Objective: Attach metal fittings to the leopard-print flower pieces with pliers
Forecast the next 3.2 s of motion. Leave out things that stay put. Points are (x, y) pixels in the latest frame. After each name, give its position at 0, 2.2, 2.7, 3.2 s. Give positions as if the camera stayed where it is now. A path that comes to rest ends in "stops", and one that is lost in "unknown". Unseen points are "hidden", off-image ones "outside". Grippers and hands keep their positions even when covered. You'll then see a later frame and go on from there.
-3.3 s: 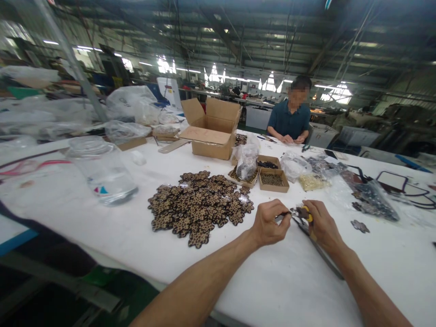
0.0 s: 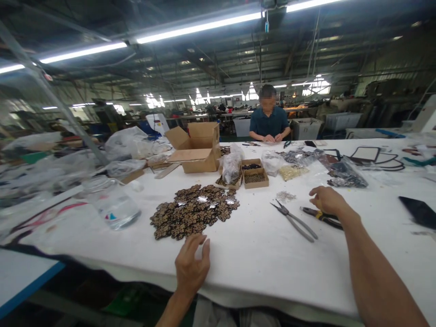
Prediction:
small clear plastic bag of fittings: (230, 171) (230, 171) (227, 172) (214, 173)

